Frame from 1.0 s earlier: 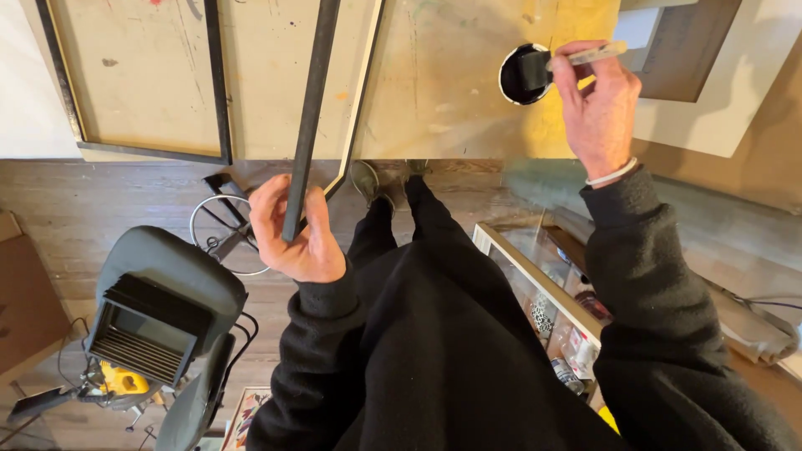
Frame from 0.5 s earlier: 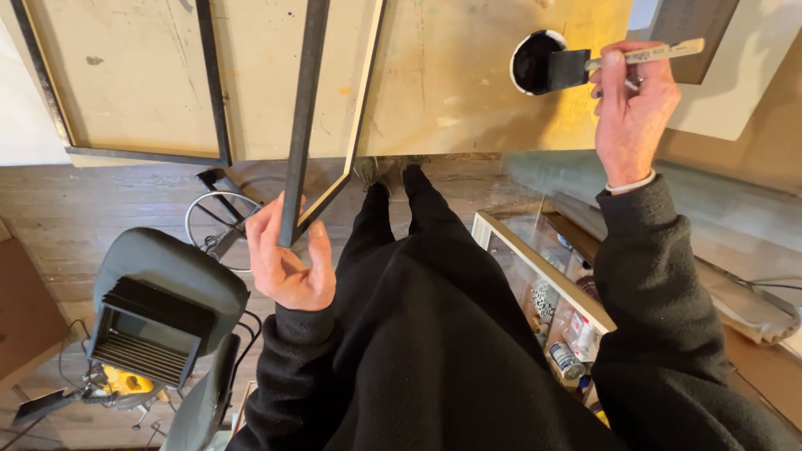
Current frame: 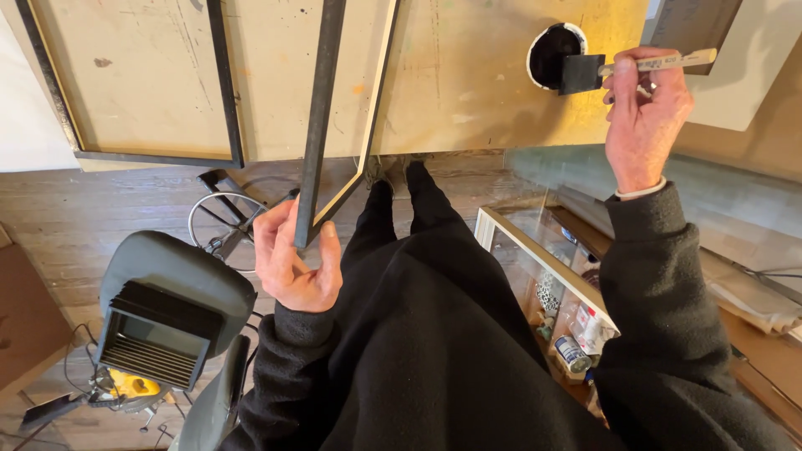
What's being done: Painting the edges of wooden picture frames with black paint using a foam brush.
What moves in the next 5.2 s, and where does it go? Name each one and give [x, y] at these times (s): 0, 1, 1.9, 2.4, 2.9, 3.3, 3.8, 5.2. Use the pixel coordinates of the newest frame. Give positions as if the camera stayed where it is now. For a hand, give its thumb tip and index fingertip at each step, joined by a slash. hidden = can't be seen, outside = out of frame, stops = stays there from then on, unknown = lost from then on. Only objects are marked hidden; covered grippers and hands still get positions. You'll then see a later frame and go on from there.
black-edged wooden picture frame: [345, 98] [347, 107] [330, 118] [328, 116] [328, 107] [330, 96] [339, 82] [354, 73]
foam brush with wooden handle: [637, 65] [568, 96] [363, 135] [369, 125] [364, 123] [375, 80] [397, 7] [385, 35]
left hand: [327, 223]/[302, 197] [325, 215]/[305, 189] [314, 224]/[290, 200] [311, 223]/[288, 203] [310, 222]/[290, 203] [308, 222]/[290, 201] [309, 225]/[292, 203] [317, 231]/[302, 200]
right hand: [627, 62]/[623, 67] [562, 90]/[557, 97] [354, 144]/[360, 127] [357, 141]/[362, 130] [352, 141]/[356, 130] [367, 96]/[371, 88] [393, 17]/[402, 13] [382, 52]/[374, 38]

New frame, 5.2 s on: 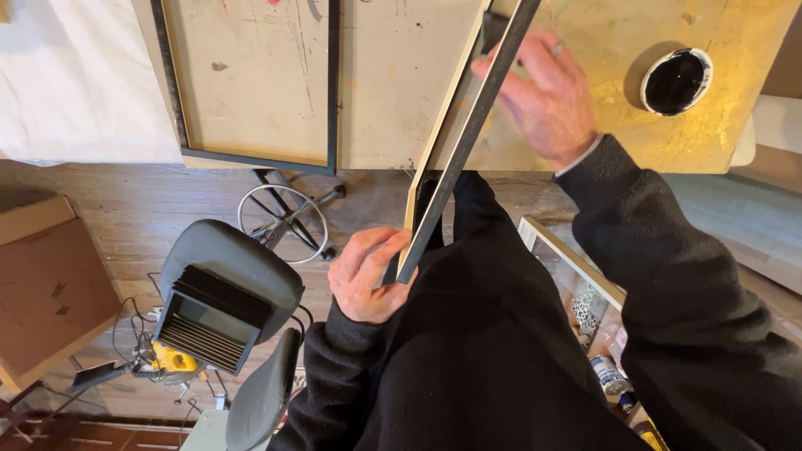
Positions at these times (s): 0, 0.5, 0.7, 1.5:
foam brush with wooden handle: [496, 63] [477, 125] [499, 69] [455, 197]
right hand: [489, 79]/[485, 66] [479, 113]/[473, 98] [484, 92]/[480, 79] [470, 188]/[452, 179]

